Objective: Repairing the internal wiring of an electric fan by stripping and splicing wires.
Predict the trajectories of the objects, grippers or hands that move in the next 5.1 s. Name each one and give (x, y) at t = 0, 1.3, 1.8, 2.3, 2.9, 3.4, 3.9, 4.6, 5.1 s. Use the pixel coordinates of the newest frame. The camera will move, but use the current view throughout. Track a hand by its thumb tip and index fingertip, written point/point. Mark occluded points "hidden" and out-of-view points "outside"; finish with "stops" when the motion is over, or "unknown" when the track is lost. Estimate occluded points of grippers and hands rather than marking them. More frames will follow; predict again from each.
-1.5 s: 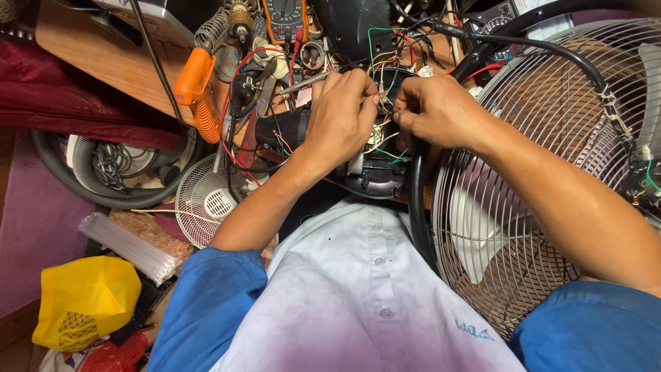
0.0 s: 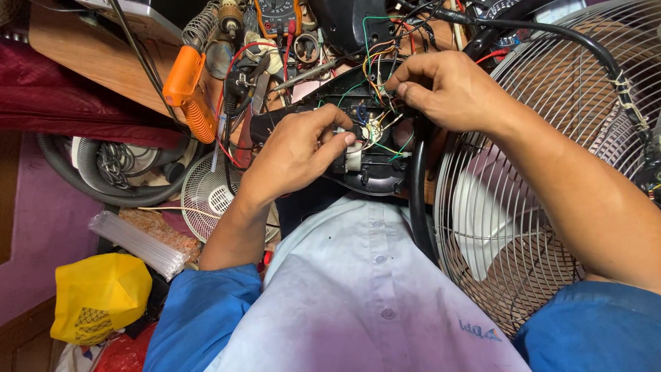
slim grey metal hand tool: (307, 75) (307, 75) (307, 75) (307, 75) (307, 75) (307, 75) (307, 75) (289, 81) (294, 81)
bunch of thin coloured fan wires: (381, 91) (382, 97) (379, 92) (382, 85) (381, 85) (380, 84) (378, 82) (366, 110) (366, 110)
left hand: (351, 137)/(348, 134) (347, 150)/(343, 138) (372, 136)/(373, 127) (394, 120)/(380, 112) (383, 113)/(379, 114) (383, 116)/(379, 117) (382, 118)/(378, 113) (241, 91)/(246, 69) (241, 87)/(245, 77)
right hand: (402, 89)/(391, 92) (400, 118)/(420, 122) (398, 104)/(405, 102) (394, 96)/(402, 102) (390, 106)/(393, 100) (390, 109)/(402, 105) (391, 109)/(399, 102) (321, 59)/(310, 63) (303, 62)/(311, 65)

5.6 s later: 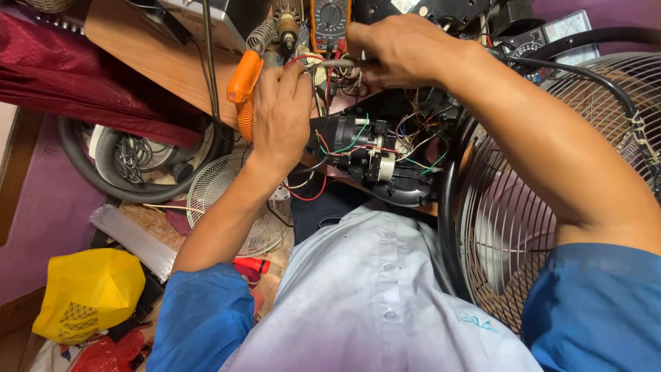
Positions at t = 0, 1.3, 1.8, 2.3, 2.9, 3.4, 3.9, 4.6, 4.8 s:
black power plug with cord: hidden (338, 77) (327, 51) (333, 57) (331, 77) (332, 77) (354, 138) stops
slim grey metal hand tool: (343, 63) (362, 112) (421, 57) (392, 59) hidden hidden hidden hidden hidden
bunch of thin coloured fan wires: (415, 120) (415, 120) (415, 120) (415, 120) (425, 104) (431, 98) (446, 98) (434, 103) (426, 104)
left hand: (302, 87)/(304, 85) (345, 93)/(344, 62) (335, 59)/(333, 31) (334, 62)/(326, 38) (333, 85)/(326, 64) (338, 83)/(323, 55) (439, 109)/(443, 97) (418, 102)/(419, 102) (405, 102)/(405, 100)
right hand: (370, 71)/(365, 52) (364, 137)/(375, 137) (415, 43)/(416, 33) (398, 53)/(398, 28) (440, 104)/(439, 100) (453, 82)/(454, 70) (447, 91)/(459, 86) (454, 116)/(444, 108) (440, 145)/(427, 127)

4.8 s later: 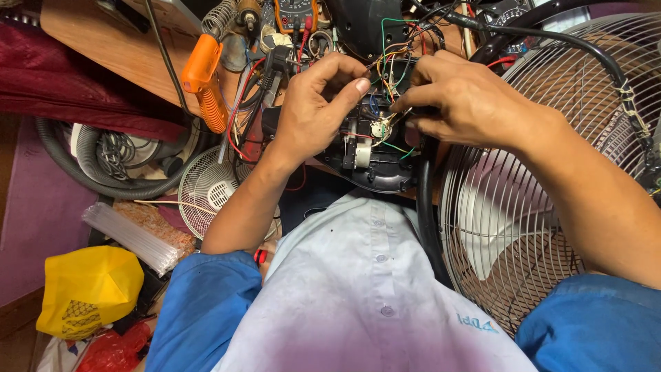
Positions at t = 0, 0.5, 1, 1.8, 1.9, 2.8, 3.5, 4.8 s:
bunch of thin coloured fan wires: (387, 83) (393, 88) (389, 120) (395, 116) (392, 117) (387, 122) (387, 118) (394, 117)
left hand: (366, 81)/(366, 79) (363, 95)/(365, 87) (357, 116)/(356, 109) (340, 131)/(344, 125) (337, 133)/(341, 128) (357, 113)/(361, 107) (358, 106)/(363, 99) (361, 100)/(365, 95)
right hand: (413, 126)/(399, 108) (416, 132)/(414, 126) (409, 151)/(413, 144) (423, 163)/(435, 153) (424, 166)/(435, 152) (420, 150)/(420, 142) (425, 138)/(423, 131) (436, 116)/(423, 97)

